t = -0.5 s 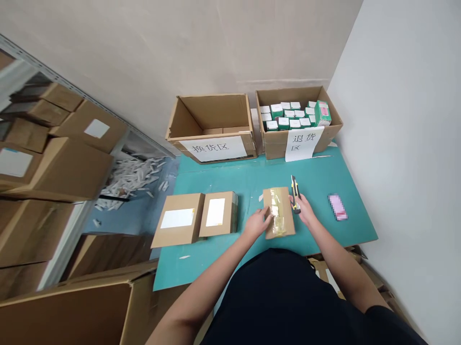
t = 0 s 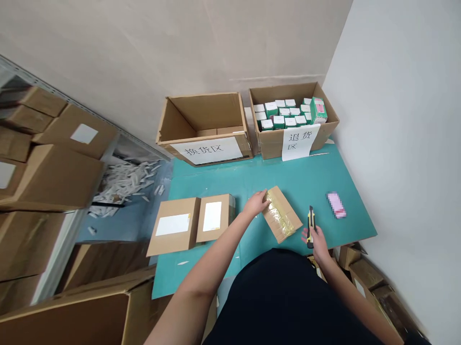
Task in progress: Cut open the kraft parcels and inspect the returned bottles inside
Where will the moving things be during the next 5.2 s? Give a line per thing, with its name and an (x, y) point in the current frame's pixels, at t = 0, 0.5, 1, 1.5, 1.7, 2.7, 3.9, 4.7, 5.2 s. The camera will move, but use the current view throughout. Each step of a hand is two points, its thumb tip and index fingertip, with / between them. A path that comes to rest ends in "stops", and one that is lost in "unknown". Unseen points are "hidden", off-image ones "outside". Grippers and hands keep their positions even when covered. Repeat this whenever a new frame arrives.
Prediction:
black and yellow utility knife: (311, 226) (298, 200) (308, 215) (311, 217) (311, 216) (311, 220) (309, 217) (306, 218) (312, 217)
left hand: (269, 201)/(267, 189) (260, 221)/(251, 207) (276, 224)/(274, 206) (279, 236)/(278, 212) (277, 236)/(279, 213) (279, 232)/(278, 212) stops
right hand: (310, 225)/(310, 225) (297, 202)/(296, 201) (308, 221)/(307, 213) (312, 225)/(308, 214) (312, 224)/(307, 212) (315, 227)/(310, 216) (311, 222)/(308, 213) (309, 224)/(305, 214) (316, 224)/(310, 213)

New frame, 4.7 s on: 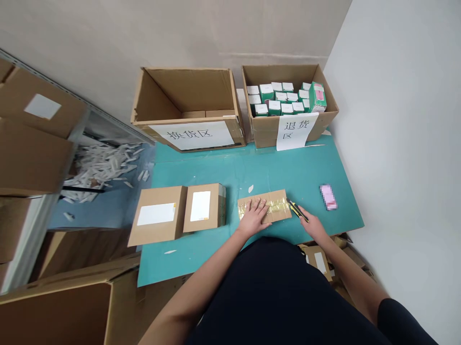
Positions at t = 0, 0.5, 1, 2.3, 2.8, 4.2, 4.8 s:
taped kraft parcel: (265, 208) (265, 208) (265, 207) (265, 207) (267, 208) (265, 201) (263, 191)
black and yellow utility knife: (298, 211) (304, 211) (305, 214) (310, 217) (313, 203) stops
left hand: (270, 223)/(270, 206) (271, 223)/(269, 206) (270, 223)/(269, 207) (270, 223)/(270, 205) (259, 212)/(256, 198) (243, 202)/(245, 202) (244, 192)/(244, 188)
right hand: (300, 217)/(297, 206) (307, 217)/(301, 206) (308, 219)/(305, 210) (311, 223)/(310, 213) (311, 206)/(315, 203) (286, 197)/(283, 193) (281, 190)/(281, 180)

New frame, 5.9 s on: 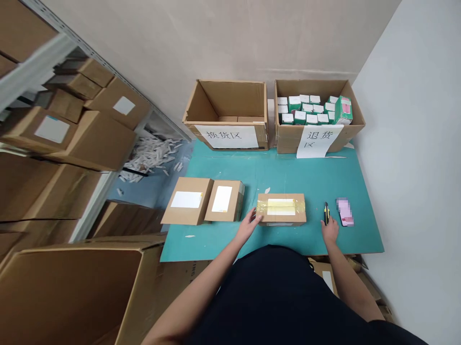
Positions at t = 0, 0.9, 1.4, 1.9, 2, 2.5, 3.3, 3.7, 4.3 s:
taped kraft parcel: (281, 209) (282, 212) (284, 212) (283, 213) (284, 214) (284, 214) stops
black and yellow utility knife: (326, 215) (282, 214) (274, 215) (275, 214) (276, 214) (282, 214) (300, 217) (306, 218) (330, 221)
left hand: (260, 216)/(257, 206) (264, 220)/(261, 212) (265, 221)/(262, 213) stops
right hand: (322, 220)/(329, 216) (289, 218)/(279, 211) (288, 216)/(272, 214) (290, 214)/(273, 213) (291, 214)/(274, 213) (297, 216)/(280, 214) (315, 219)/(298, 217) (320, 221)/(302, 219) (349, 225)/(327, 221)

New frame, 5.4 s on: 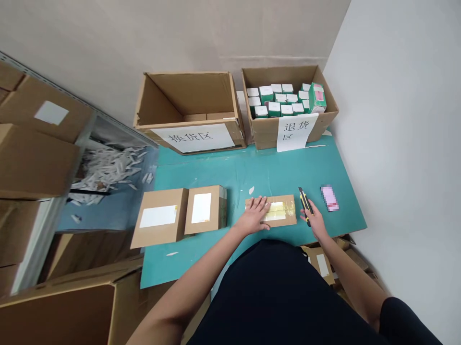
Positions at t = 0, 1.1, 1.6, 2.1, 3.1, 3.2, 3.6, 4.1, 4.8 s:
black and yellow utility knife: (305, 205) (304, 210) (304, 209) (303, 215) (305, 209) (304, 209) (304, 214) (306, 218) (306, 226)
right hand: (305, 209)/(307, 199) (305, 216)/(303, 206) (304, 215)/(303, 204) (305, 222)/(303, 209) (307, 217)/(305, 205) (305, 217)/(303, 205) (306, 221)/(303, 208) (307, 226)/(304, 212) (307, 234)/(304, 220)

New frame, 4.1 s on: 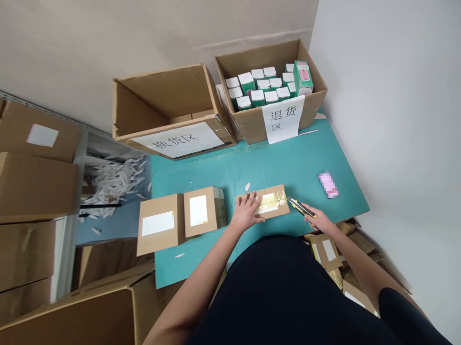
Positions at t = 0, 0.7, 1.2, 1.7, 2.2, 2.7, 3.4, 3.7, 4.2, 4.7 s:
black and yellow utility knife: (303, 209) (304, 217) (304, 210) (285, 183) (292, 190) (292, 188) (297, 194) (300, 202) (298, 199) (300, 203)
right hand: (303, 217)/(301, 203) (305, 224)/(301, 210) (304, 214)/(304, 209) (283, 187)/(285, 185) (289, 195)/(293, 192) (290, 192)/(292, 190) (298, 201)/(299, 197) (302, 210)/(300, 199) (300, 206)/(296, 194) (304, 210)/(298, 197)

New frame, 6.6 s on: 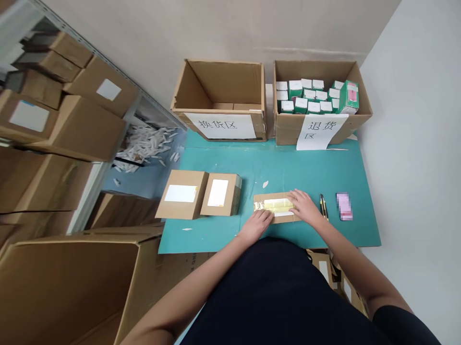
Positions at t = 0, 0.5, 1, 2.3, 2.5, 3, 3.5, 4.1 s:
taped kraft parcel: (278, 208) (279, 207) (279, 208) (281, 204) (282, 199) (282, 200) (283, 200) (281, 204)
left hand: (268, 222)/(276, 215) (270, 222)/(276, 215) (271, 222)/(276, 217) (270, 222)/(275, 209) (269, 215)/(273, 212) (274, 229)/(278, 221) (271, 213)/(273, 210) (260, 214)/(262, 203)
right hand: (290, 208)/(284, 197) (287, 206)/(280, 196) (287, 206)/(280, 195) (283, 190)/(283, 187) (285, 184)/(285, 182) (286, 181)/(285, 175) (286, 211)/(291, 209) (303, 213)/(306, 212)

